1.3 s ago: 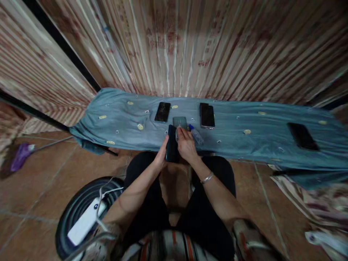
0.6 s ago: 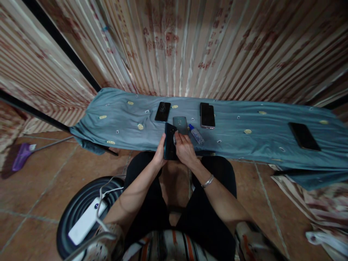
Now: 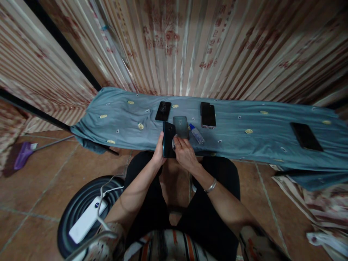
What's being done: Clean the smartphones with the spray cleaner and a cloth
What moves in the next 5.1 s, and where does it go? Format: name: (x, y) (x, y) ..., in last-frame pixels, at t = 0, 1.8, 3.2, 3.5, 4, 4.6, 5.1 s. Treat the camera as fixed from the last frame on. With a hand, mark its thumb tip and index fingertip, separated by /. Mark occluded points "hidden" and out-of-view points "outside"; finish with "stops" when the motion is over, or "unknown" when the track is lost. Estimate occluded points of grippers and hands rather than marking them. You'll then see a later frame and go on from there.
dark teal smartphone: (169, 140) hidden (173, 143) (176, 147) (178, 146) (177, 147) (176, 147)
small white cleaning cloth: (174, 143) (173, 145) (175, 133) (179, 130) (183, 132) (180, 130) (178, 133)
right hand: (176, 147)/(173, 137) (177, 153)/(169, 142) (177, 142)/(171, 131) (181, 138)/(176, 127) (187, 136)/(181, 126) (183, 138)/(178, 126) (182, 140)/(175, 131)

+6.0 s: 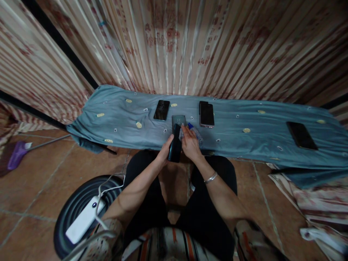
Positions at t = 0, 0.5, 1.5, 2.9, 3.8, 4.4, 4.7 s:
dark teal smartphone: (176, 144) (173, 141) (169, 138) (168, 137) (170, 137) (170, 141) (170, 142)
small white cleaning cloth: (181, 133) (179, 136) (177, 151) (166, 152) (167, 145) (170, 132) (171, 130)
left hand: (173, 133)/(179, 140) (169, 132)/(177, 136) (161, 130)/(172, 133) (159, 130)/(174, 132) (165, 133)/(171, 134) (168, 134)/(172, 130) (168, 134)/(174, 130)
right hand: (184, 137)/(180, 125) (182, 139)/(178, 130) (180, 150)/(173, 144) (170, 154)/(163, 149) (170, 147)/(164, 138) (173, 136)/(168, 127) (173, 135)/(169, 124)

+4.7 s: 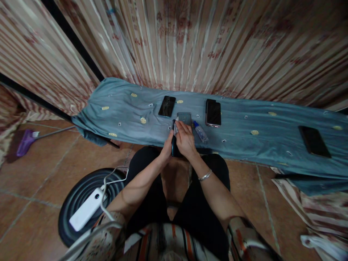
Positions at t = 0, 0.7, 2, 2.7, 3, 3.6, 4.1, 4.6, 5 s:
dark teal smartphone: (175, 139) (171, 135) (173, 141) (171, 137) (170, 136) (169, 135) (168, 133) (167, 132) (163, 131)
small white cleaning cloth: (176, 127) (174, 135) (176, 129) (175, 131) (174, 134) (170, 136) (166, 138) (162, 140) (165, 138)
left hand: (172, 131)/(179, 128) (166, 129)/(176, 128) (170, 132)/(178, 131) (167, 128)/(175, 128) stops
right hand: (178, 132)/(174, 121) (177, 139)/(171, 130) (180, 136)/(174, 124) (178, 139)/(173, 127) (177, 141)/(171, 129) (172, 144)/(166, 131) (168, 148)/(162, 135) (167, 150)/(158, 141) (169, 148)/(160, 140)

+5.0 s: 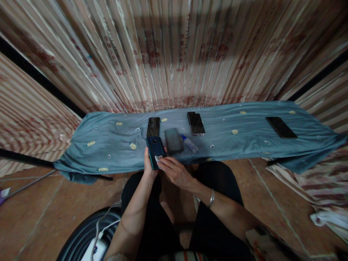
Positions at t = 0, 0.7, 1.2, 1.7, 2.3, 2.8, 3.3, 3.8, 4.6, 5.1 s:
dark teal smartphone: (156, 152) (155, 153) (158, 154) (163, 157) (167, 159) (170, 162) (169, 163) (168, 159) (164, 156) (162, 156)
small white cleaning cloth: (158, 159) (165, 158) (166, 154) (171, 148) (174, 144) (172, 145) (167, 146) (162, 156) (158, 170) (159, 170)
left hand: (147, 148)/(162, 145) (146, 148)/(157, 145) (150, 148)/(160, 148) (156, 149)/(167, 149) (161, 151)/(172, 152) (166, 154)/(174, 154) (163, 153)/(171, 149) (159, 152)/(168, 151) (154, 150)/(170, 156) (152, 150)/(169, 153)
right hand: (164, 169)/(154, 163) (169, 164)/(161, 157) (169, 160)/(162, 154) (173, 153)/(166, 147) (176, 149)/(170, 143) (175, 150)/(167, 144) (172, 156)/(163, 148) (168, 165)/(157, 159) (163, 181)/(154, 178) (167, 180)/(158, 178)

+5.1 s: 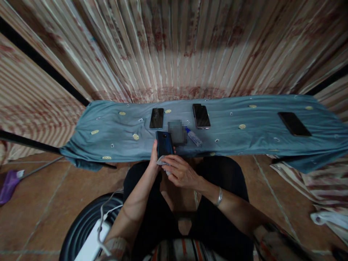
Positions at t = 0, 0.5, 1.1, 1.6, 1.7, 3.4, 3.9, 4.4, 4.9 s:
dark teal smartphone: (165, 147) (161, 146) (160, 145) (166, 147) (167, 147) (174, 146) (181, 146) (185, 142) (184, 142)
small white cleaning cloth: (162, 161) (167, 158) (173, 156) (177, 149) (177, 148) (182, 150) (192, 145) (202, 140) (198, 141)
left hand: (155, 141)/(172, 145) (151, 140)/(167, 140) (151, 138)/(161, 137) (158, 141)/(169, 141) (159, 141)/(170, 142) (170, 142)/(176, 142) (170, 140)/(171, 139) (177, 138)/(184, 136) (176, 138)/(183, 135)
right hand: (169, 171)/(160, 169) (173, 168)/(165, 166) (178, 161)/(171, 161) (179, 152)/(174, 152) (180, 151)/(174, 150) (173, 149)/(172, 141) (186, 142)/(183, 141) (194, 139)/(192, 137) (190, 138)/(190, 137)

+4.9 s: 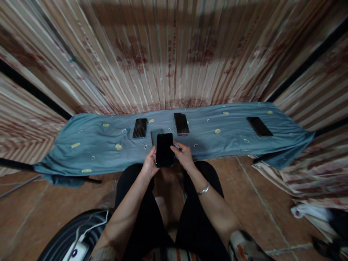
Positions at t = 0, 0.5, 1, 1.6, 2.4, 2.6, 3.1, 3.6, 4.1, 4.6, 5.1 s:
dark teal smartphone: (165, 150) (159, 153) (159, 154) (158, 156) (153, 153) (151, 152) (148, 151) (147, 151) (149, 152) (152, 154) (155, 157)
small white cleaning cloth: (178, 148) (176, 143) (163, 141) (158, 141) (147, 153) (147, 156) (147, 160) (152, 158) (157, 152) (163, 142) (164, 141)
left hand: (157, 146)/(163, 143) (151, 149)/(157, 147) stops
right hand: (170, 146)/(170, 144) (173, 141)/(171, 139) (165, 148)/(160, 139) (160, 151)/(152, 143) (152, 165)/(140, 159) (151, 167)/(139, 162) (152, 167)/(142, 166) (156, 161)/(148, 159) (161, 155)/(153, 149) (164, 149)/(160, 141) (166, 148)/(163, 140)

